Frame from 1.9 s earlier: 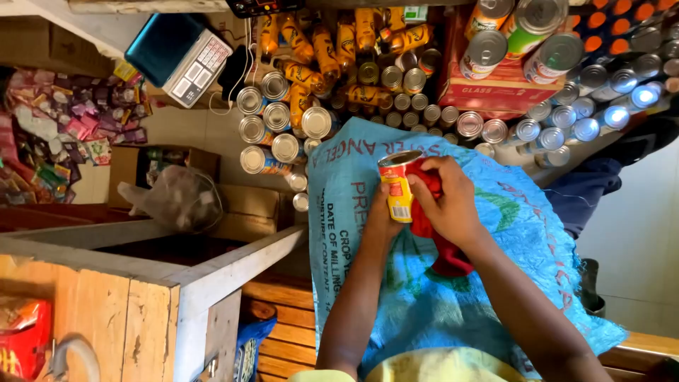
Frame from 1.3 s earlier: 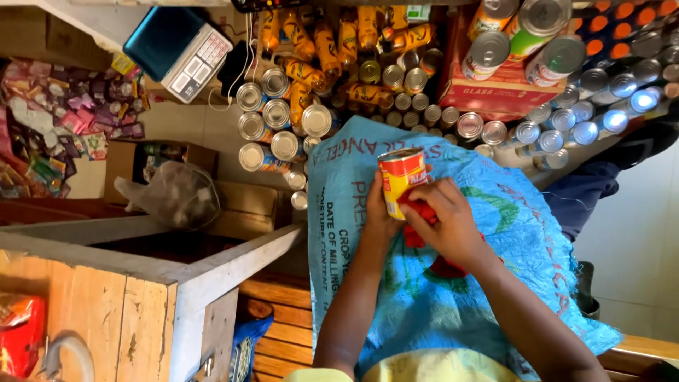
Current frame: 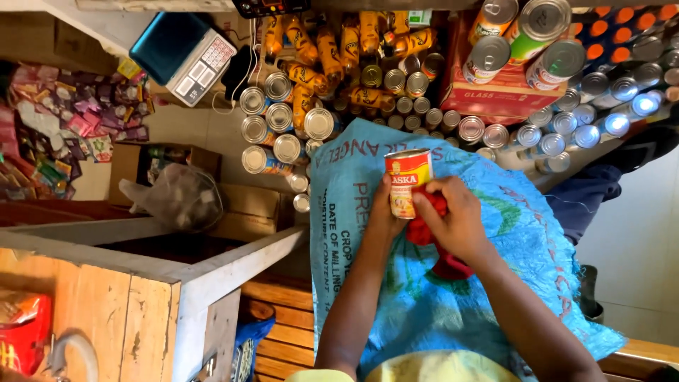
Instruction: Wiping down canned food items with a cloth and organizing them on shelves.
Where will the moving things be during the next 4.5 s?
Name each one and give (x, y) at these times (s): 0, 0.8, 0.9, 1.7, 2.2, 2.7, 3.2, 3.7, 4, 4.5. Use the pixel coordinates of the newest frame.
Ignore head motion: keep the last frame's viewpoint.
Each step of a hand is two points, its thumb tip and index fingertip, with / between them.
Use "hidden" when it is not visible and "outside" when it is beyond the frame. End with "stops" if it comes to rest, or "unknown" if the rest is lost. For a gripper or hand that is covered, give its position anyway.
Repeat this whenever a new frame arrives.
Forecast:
red and yellow Alaska milk can: (408, 183) (412, 186) (415, 187) (416, 157) outside outside outside outside hidden hidden
red cloth: (435, 231) (454, 235) (446, 237) stops
left hand: (386, 174)/(404, 170) (387, 179)/(400, 168) (388, 184)/(397, 165) (416, 207)/(412, 163) (418, 179)/(412, 163) (418, 186)/(424, 179) (419, 189)/(425, 183) (423, 184)/(422, 170) (431, 188)/(418, 168) (442, 176)/(425, 170)
right hand: (416, 197)/(427, 190) (414, 255)/(419, 245) (414, 283)/(412, 279) (424, 217)/(435, 171) (435, 42)/(448, 2) outside outside outside (422, 57)/(429, 38) (421, 180)/(431, 183)

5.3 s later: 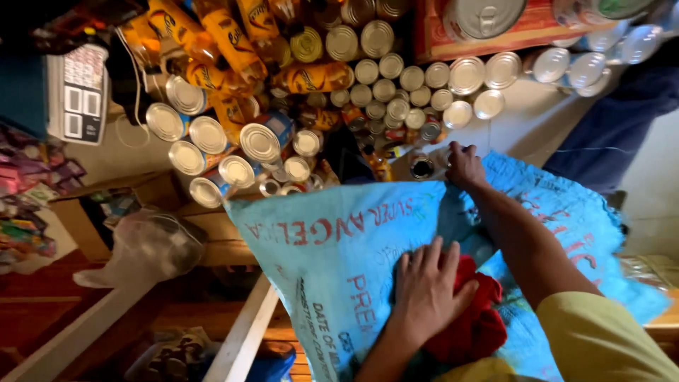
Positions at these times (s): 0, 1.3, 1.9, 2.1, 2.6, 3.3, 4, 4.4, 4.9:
red and yellow Alaska milk can: (448, 161) (414, 359) (377, 341) (374, 347) (375, 321) (395, 347) outside outside (408, 377)
red cloth: (470, 316) outside outside outside outside outside outside outside outside
left hand: (477, 284)/(455, 245) outside/(405, 342) (389, 380)/(368, 338) outside/(357, 337) (381, 356)/(375, 320) outside/(377, 345) outside/(369, 363) outside outside/(396, 358)
right hand: (451, 170)/(454, 145) outside outside outside outside outside outside outside outside

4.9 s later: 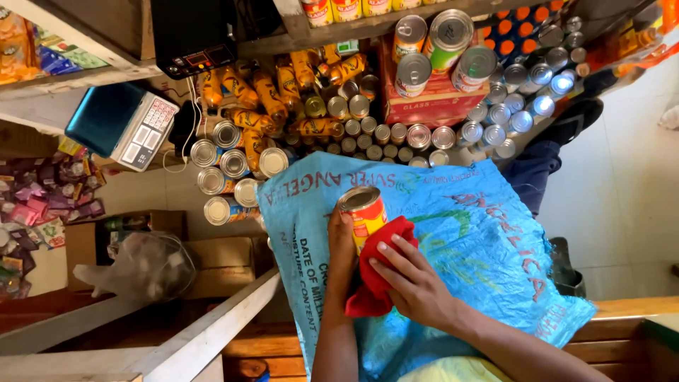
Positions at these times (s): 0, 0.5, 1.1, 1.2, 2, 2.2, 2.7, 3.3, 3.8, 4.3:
red and yellow Alaska milk can: (364, 218) (356, 219) (369, 213) (367, 218) (358, 219) (349, 216) (364, 212) (362, 206) (356, 209) (355, 212)
red cloth: (379, 267) (367, 256) (374, 268) (372, 269) (372, 266) (358, 239) (364, 263) (369, 258) (360, 247) (372, 261)
left hand: (345, 211)/(356, 192) (356, 225)/(354, 199) (354, 215)/(359, 195) (351, 218)/(361, 192) (338, 212)/(344, 192) (340, 209)/(357, 193) (346, 212)/(349, 193) (335, 195)/(346, 183) (353, 209)/(350, 197) (335, 210)/(335, 188)
right hand: (386, 279)/(368, 262) (376, 235)/(380, 193) (375, 278)/(375, 244) (372, 258)/(385, 215) (369, 258)/(364, 235) (357, 220)/(351, 194) (374, 261)/(365, 233) (372, 273)/(362, 250) (362, 247)/(352, 220) (382, 265)/(366, 250)

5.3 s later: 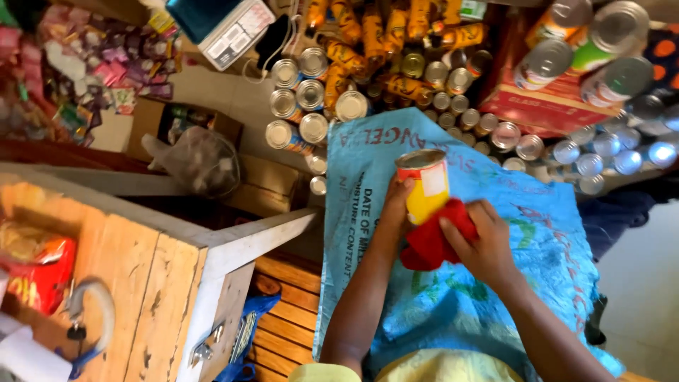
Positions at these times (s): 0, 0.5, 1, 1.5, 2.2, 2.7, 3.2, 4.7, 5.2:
red and yellow Alaska milk can: (424, 186) (420, 179) (425, 185) (418, 190) (418, 189) (421, 197) (432, 200) (447, 215) (446, 215)
red cloth: (436, 237) (439, 210) (433, 231) (428, 233) (428, 217) (431, 235) (447, 222) (475, 230) (470, 229)
left hand: (412, 180)/(413, 172) (418, 192)/(420, 165) (409, 181)/(415, 169) (404, 189)/(410, 162) (416, 199)/(421, 182) (417, 204)/(418, 174) (449, 235)/(436, 174) (466, 248)/(463, 193) (466, 243)/(460, 195)
right hand: (441, 223)/(455, 218) (441, 180)/(462, 168) (442, 218)/(462, 196) (433, 225)/(450, 205) (432, 197)/(453, 172) (437, 230)/(452, 200) (448, 206)/(450, 179) (450, 236)/(467, 199) (455, 201)/(470, 195)

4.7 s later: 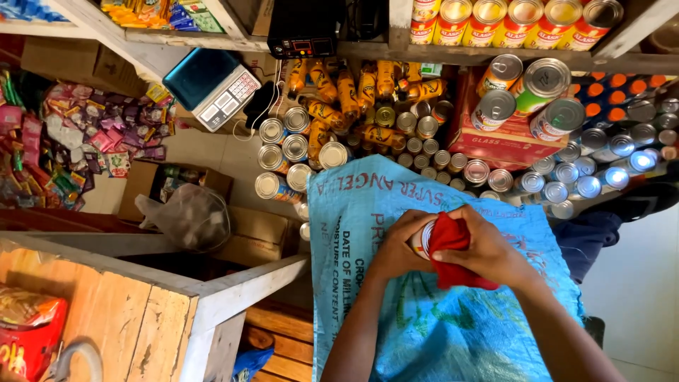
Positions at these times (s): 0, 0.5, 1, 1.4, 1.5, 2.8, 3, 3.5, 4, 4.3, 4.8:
red and yellow Alaska milk can: (426, 240) (426, 240) (421, 230) (436, 230) (444, 226) (440, 222) (434, 228) (433, 234) (422, 225) (421, 233) (397, 224)
red cloth: (454, 253) (450, 252) (433, 264) (452, 256) (457, 250) (455, 248) (468, 239) (453, 255) (452, 239) (463, 231) (427, 231)
left hand: (447, 270)/(439, 218) (447, 265)/(437, 220) (429, 252)/(410, 197) (436, 270)/(421, 204) (411, 253)/(421, 199) (434, 253)/(417, 197) (412, 220)/(423, 212) (437, 264)/(432, 215) (416, 234)/(413, 198) (415, 238)/(412, 202) (375, 214)/(398, 195)
right hand: (431, 260)/(444, 224) (434, 226)/(447, 220) (448, 239)/(437, 236) (464, 221)/(455, 206) (454, 236)/(469, 203) (455, 216)/(461, 200) (442, 238)/(458, 215) (453, 210)/(453, 208) (433, 232)/(442, 214) (482, 187)/(483, 189) (417, 253)/(419, 237)

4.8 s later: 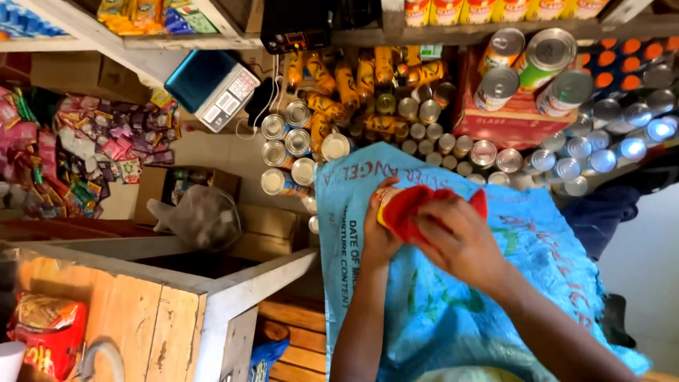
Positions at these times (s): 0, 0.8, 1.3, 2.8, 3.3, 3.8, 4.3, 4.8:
red and yellow Alaska milk can: (395, 208) (406, 212) (410, 209) (415, 217) (409, 214) (406, 217) (417, 213) (412, 217)
red cloth: (422, 212) (430, 202) (431, 229) (441, 247) (434, 237) (433, 235) (429, 248) (431, 250)
left hand: (372, 199)/(395, 179) (379, 201)/(395, 186) (377, 196)/(392, 185) (394, 205)/(401, 191) (385, 201)/(394, 189) (388, 208)/(397, 195) (393, 203)/(403, 190) (385, 205)/(395, 192)
right hand: (414, 234)/(415, 219) (423, 203)/(425, 194) (431, 232)/(427, 225) (427, 242)/(429, 226) (434, 228)/(440, 214) (431, 215)/(437, 200) (427, 236)/(431, 218) (432, 236)/(441, 222)

